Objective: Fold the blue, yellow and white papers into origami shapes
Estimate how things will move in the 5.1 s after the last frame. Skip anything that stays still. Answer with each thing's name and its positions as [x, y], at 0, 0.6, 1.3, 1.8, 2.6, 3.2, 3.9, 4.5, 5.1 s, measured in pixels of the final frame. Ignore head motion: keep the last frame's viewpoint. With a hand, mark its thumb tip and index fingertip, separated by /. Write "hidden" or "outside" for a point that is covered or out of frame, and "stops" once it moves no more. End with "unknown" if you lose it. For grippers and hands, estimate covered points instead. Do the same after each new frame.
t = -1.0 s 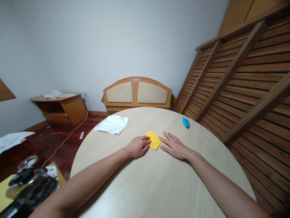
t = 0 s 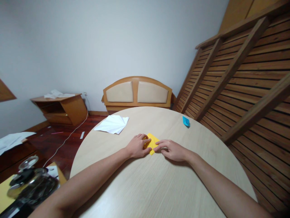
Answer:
yellow origami paper: [153, 144] [154, 145] [155, 146] [156, 148] stops
left hand: [151, 149]/[152, 141] [152, 157]/[154, 143] [151, 159]/[156, 146] [153, 158]/[158, 149] [152, 159]/[157, 148] [152, 154]/[157, 150] [152, 155]/[158, 150] [152, 155]/[158, 150] [152, 156]/[158, 145]
right hand: [163, 151]/[153, 152] [165, 149]/[156, 145] [166, 148]/[156, 145] [162, 148]/[160, 149] [158, 144]/[157, 140] [157, 152]/[156, 136] [154, 161]/[151, 139] [162, 143]/[160, 133] [157, 143]/[155, 141]

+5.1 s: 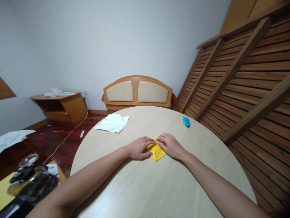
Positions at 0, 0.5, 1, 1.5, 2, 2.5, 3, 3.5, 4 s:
left hand: [152, 155]/[158, 144] [152, 155]/[157, 148] [153, 153]/[156, 148] [153, 154]/[156, 145] [153, 145]/[153, 146] [150, 146]/[152, 146] [149, 149]/[152, 149] stops
right hand: [157, 142]/[155, 141] [158, 143]/[157, 143] [159, 142]/[158, 144] [158, 143]/[158, 145] [158, 146]/[156, 147] [162, 148]/[158, 148] [164, 149]/[159, 149] stops

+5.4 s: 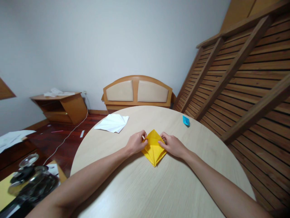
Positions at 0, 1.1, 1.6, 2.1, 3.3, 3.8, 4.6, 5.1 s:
yellow origami paper: [154, 148] [155, 153] [154, 156] [156, 159] [156, 150] [153, 143] [151, 139] [153, 140]
left hand: [146, 140]/[146, 138] [150, 141]/[150, 142] [150, 141]/[150, 139] [150, 137]/[150, 137] [151, 145]/[156, 140] [146, 140]/[145, 134] [147, 141]/[144, 133] [149, 147]/[152, 140]
right hand: [159, 142]/[159, 140] [157, 140]/[160, 141] [155, 142]/[155, 144] [155, 145]/[151, 141] [155, 150]/[151, 148] [158, 153]/[154, 144] [158, 148]/[154, 141] [159, 145]/[157, 144]

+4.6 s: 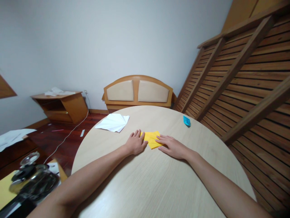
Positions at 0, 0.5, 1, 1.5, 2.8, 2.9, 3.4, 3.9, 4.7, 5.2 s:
left hand: [147, 141]/[144, 133] [150, 147]/[153, 140] [147, 139]/[147, 142] [147, 133]/[146, 129] [150, 147]/[154, 146] [150, 148]/[154, 146] [152, 146]/[152, 145] [149, 143]/[148, 142] [149, 143]/[151, 140] [152, 151]/[152, 139]
right hand: [158, 148]/[154, 141] [159, 145]/[157, 144] [161, 137]/[160, 140] [163, 133]/[161, 129] [157, 152]/[154, 145] [157, 149]/[155, 146] [158, 147]/[156, 147] [161, 142]/[158, 140] [157, 153]/[152, 151] [166, 146]/[156, 143]

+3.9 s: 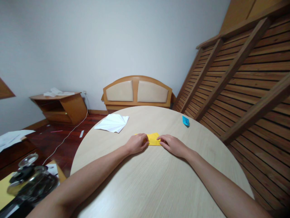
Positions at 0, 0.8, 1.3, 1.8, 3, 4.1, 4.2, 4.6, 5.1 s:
left hand: [148, 143]/[148, 142] [149, 143]/[150, 140] [151, 151]/[151, 139] [151, 156]/[154, 141] [150, 158]/[156, 143] [152, 154]/[156, 142] [151, 154]/[156, 140] [152, 154]/[156, 141] [152, 154]/[158, 144]
right hand: [161, 142]/[157, 140] [157, 153]/[152, 152] [165, 146]/[156, 143] [164, 146]/[156, 147] [157, 145]/[156, 145] [154, 154]/[151, 137] [153, 155]/[151, 137] [152, 158]/[152, 137] [156, 144]/[155, 135]

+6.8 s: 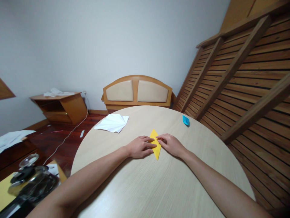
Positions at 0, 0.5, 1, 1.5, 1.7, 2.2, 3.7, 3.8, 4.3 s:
yellow origami paper: [156, 145] [154, 145] [155, 146] [154, 146] [154, 146] [154, 147] [151, 154] [152, 154] [151, 158]
left hand: [154, 151]/[158, 147] [151, 144]/[153, 135] [150, 145]/[153, 139] [146, 148]/[151, 145] [146, 144]/[149, 142] [146, 140]/[146, 139] [150, 140]/[152, 133] [150, 138]/[152, 134] [150, 136]/[150, 138]
right hand: [159, 140]/[155, 139] [156, 142]/[156, 142] [160, 144]/[157, 143] [163, 146]/[161, 146] [164, 145]/[162, 144] [159, 139]/[158, 139] [155, 142]/[152, 139] stops

